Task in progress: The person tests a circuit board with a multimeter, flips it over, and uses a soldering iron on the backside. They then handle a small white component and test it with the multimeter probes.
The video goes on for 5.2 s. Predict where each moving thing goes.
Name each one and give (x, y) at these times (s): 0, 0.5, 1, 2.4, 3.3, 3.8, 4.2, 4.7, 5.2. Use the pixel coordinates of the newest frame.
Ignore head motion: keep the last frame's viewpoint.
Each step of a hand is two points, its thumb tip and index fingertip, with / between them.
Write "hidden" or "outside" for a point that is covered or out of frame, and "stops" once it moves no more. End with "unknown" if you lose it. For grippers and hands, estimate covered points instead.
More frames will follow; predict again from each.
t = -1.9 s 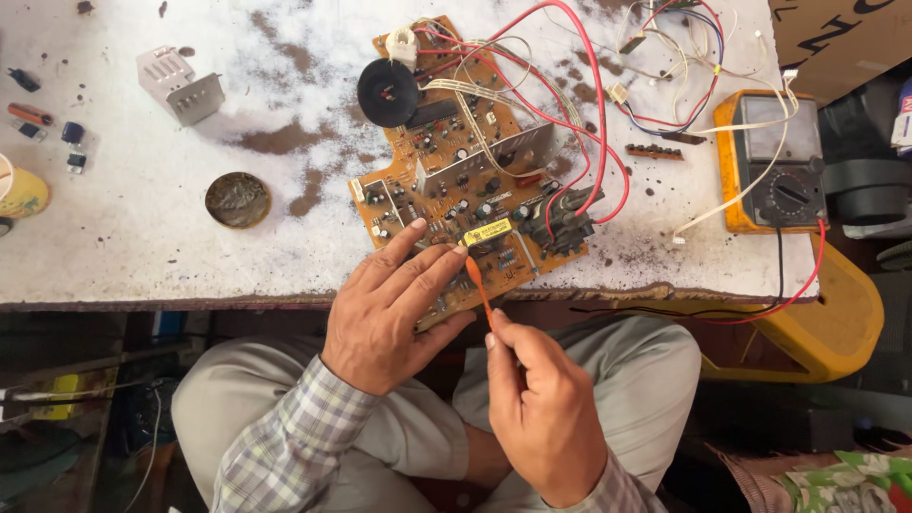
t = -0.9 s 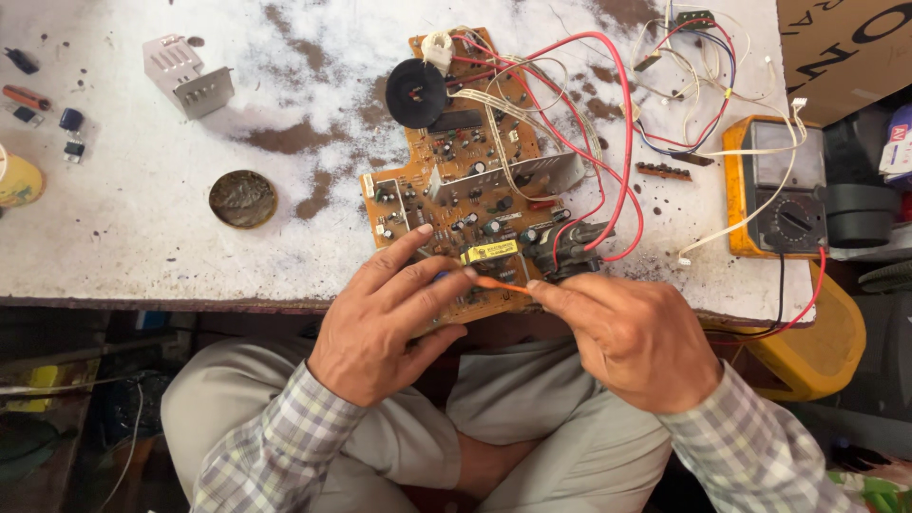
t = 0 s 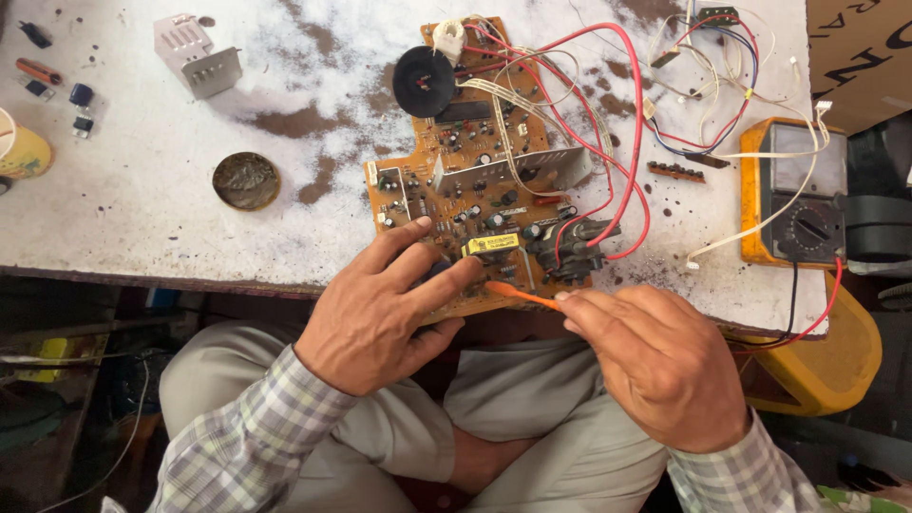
orange toothbrush: (530, 298) (504, 270) (514, 264) (502, 270) (595, 325) (565, 324) (510, 270) (515, 278) (481, 272)
brown circuit board: (477, 178) (470, 157) (468, 152) (464, 155) (463, 159) (460, 157) (459, 152) stops
left hand: (450, 327)/(473, 259) (444, 309)/(452, 243) (445, 307)/(449, 241) (438, 317)/(447, 250) (434, 324)/(466, 283) (430, 306)/(443, 266) (423, 299)/(442, 254) (424, 296)/(437, 262) (420, 295)/(434, 254)
right hand: (591, 334)/(569, 294) (572, 301)/(535, 264) (583, 301)/(546, 259) (560, 298)/(524, 257) (629, 337)/(632, 314) (599, 350)/(598, 326) (536, 298)/(538, 275) (541, 306)/(542, 283) (508, 297)/(506, 280)

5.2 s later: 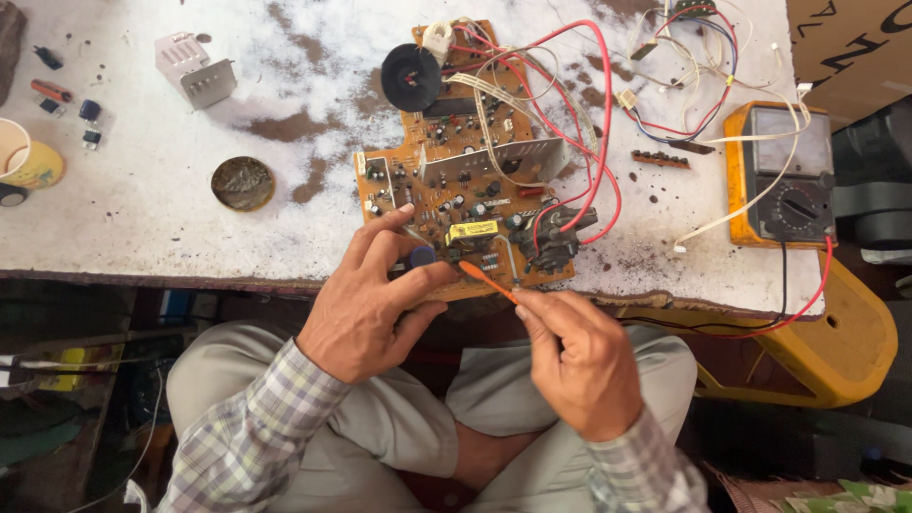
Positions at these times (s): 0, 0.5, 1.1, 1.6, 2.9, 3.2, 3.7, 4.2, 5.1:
orange toothbrush: (496, 285) (489, 274) (527, 295) (494, 308) (648, 123) stops
brown circuit board: (465, 171) (466, 172) (470, 172) (473, 173) (465, 143) (465, 143) (480, 153) stops
yellow analog multimeter: (781, 174) (781, 174) (781, 174) (781, 174) (781, 174) (784, 164) (763, 229) (788, 179) (783, 210)
bundle of loose wires with small green board: (688, 71) (688, 71) (688, 71) (688, 71) (688, 71) (688, 71) (688, 71) (688, 71) outside
left hand: (438, 310)/(450, 270) (446, 314)/(442, 252) (455, 314)/(469, 276) (448, 313)/(456, 268) (421, 268)/(429, 212) (421, 277)/(407, 228) (471, 300)/(462, 297) (671, 198)/(717, 114) (715, 0)/(698, 6)
right hand: (523, 308)/(520, 291) (547, 296)/(521, 274) (566, 322)/(566, 304) (498, 344)/(504, 337) (737, 220)/(834, 197) (711, 223)/(835, 195) (668, 277)/(791, 261) (737, 229)/(827, 193) (716, 274)/(819, 232)

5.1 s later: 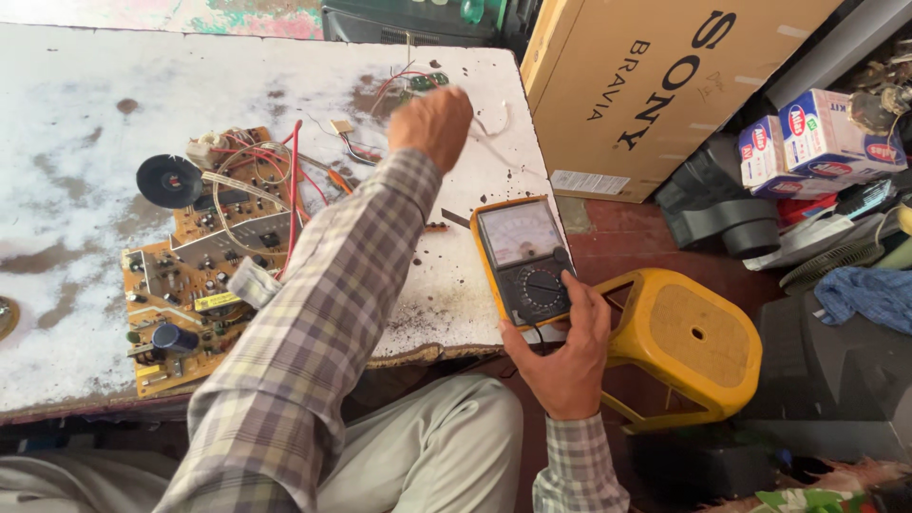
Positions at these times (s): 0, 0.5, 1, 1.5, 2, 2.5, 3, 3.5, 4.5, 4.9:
yellow analog multimeter: (526, 261) (528, 263) (529, 260) (483, 256) stops
bundle of loose wires with small green board: (406, 103) (399, 98) (368, 103) (376, 106) stops
black multimeter probe: hidden hidden hidden hidden hidden hidden hidden hidden (165, 376) (208, 382)
left hand: (451, 108)/(445, 113) (446, 131)/(440, 133) (446, 153)/(445, 151) (450, 311)/(443, 284) (461, 477)/(484, 447) (536, 418)/(526, 402) (526, 413)/(515, 402) (492, 454)/(512, 409) (177, 376)/(166, 362) (223, 379)/(211, 355)
right hand: (507, 324)/(569, 273) (504, 326)/(569, 277) (502, 325)/(570, 277) (485, 332)/(546, 304) (477, 363)/(483, 358) (578, 388)/(582, 377) (716, 445)/(710, 446) (577, 436)/(565, 429) (555, 388)/(568, 387) (561, 437)/(570, 451)

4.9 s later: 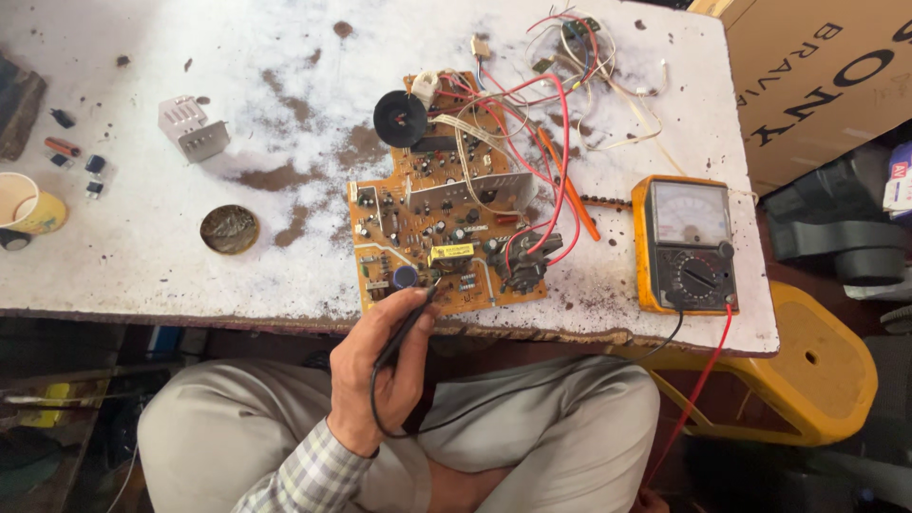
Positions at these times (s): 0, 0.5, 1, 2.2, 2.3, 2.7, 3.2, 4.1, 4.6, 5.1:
black multimeter probe: (410, 319) (415, 340) (421, 350) (406, 333) (406, 333) (405, 333) hidden hidden (423, 358) (430, 359)
red multimeter probe: hidden (816, 427) (515, 329) (488, 320) (488, 320) (487, 320) (496, 328) (533, 303) (509, 324) (507, 309)
left hand: (422, 319)/(416, 295) (441, 316)/(440, 290) (448, 321)/(448, 294) (421, 323)/(424, 303) (422, 323)/(425, 305) (421, 323)/(424, 303) (439, 326)/(439, 301) (447, 325)/(441, 307) (448, 326)/(445, 308) (449, 328)/(451, 307)
right hand: (659, 428)/(663, 442) (862, 461)/(820, 443) (518, 341)/(523, 328) (478, 315)/(493, 310) (479, 316)/(492, 311) (478, 314)/(491, 310) (482, 325)/(483, 321) (529, 298)/(540, 278) (502, 317)/(511, 316) (503, 303)/(505, 305)

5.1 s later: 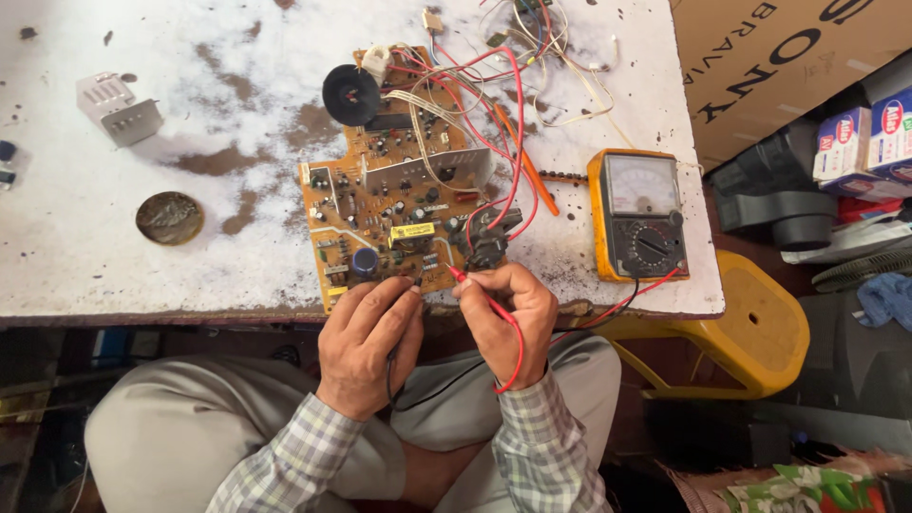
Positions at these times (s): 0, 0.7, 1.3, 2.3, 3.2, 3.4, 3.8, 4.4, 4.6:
black multimeter probe: (398, 342) (392, 344) (388, 345) (750, 464) hidden hidden hidden hidden hidden
red multimeter probe: (473, 288) (463, 295) (461, 295) (786, 434) hidden hidden hidden hidden hidden
left hand: (416, 310)/(416, 288) (413, 310)/(414, 290) (408, 302)/(410, 292) (458, 333)/(471, 308) (408, 267)/(436, 251) (404, 275)/(436, 252) stops
right hand: (469, 282)/(471, 284) (452, 289)/(461, 292) (454, 288)/(458, 292) (776, 454)/(781, 425) (636, 422)/(645, 392) (635, 421)/(642, 389) (633, 418)/(641, 387) stops

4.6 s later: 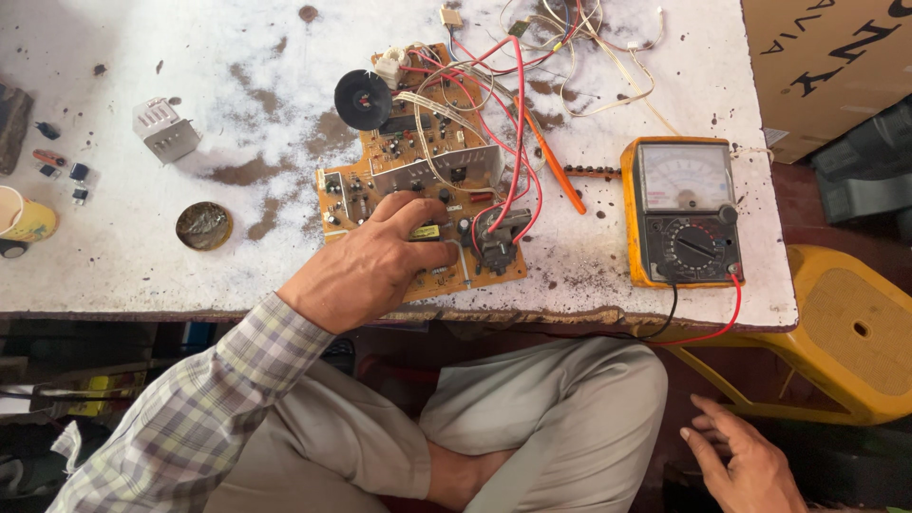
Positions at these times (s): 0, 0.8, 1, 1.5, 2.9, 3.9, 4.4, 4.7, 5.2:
brown circuit board: (420, 181) (420, 181) (420, 181) (420, 181) (401, 187) stops
left hand: (415, 278)/(453, 257) (422, 268)/(456, 257) (424, 264)/(450, 253) (418, 267)/(447, 258) (428, 288)/(443, 273) (430, 289)/(451, 270) (429, 288)/(454, 271) (427, 287)/(454, 273) (431, 303)/(441, 275)
right hand: (686, 436)/(699, 400) (678, 434)/(690, 399) (670, 432)/(679, 395) (651, 427)/(661, 390) (506, 341)/(511, 316) (479, 309)/(469, 283) (477, 304)/(468, 282) (475, 304)/(465, 280) (491, 308)/(487, 291)

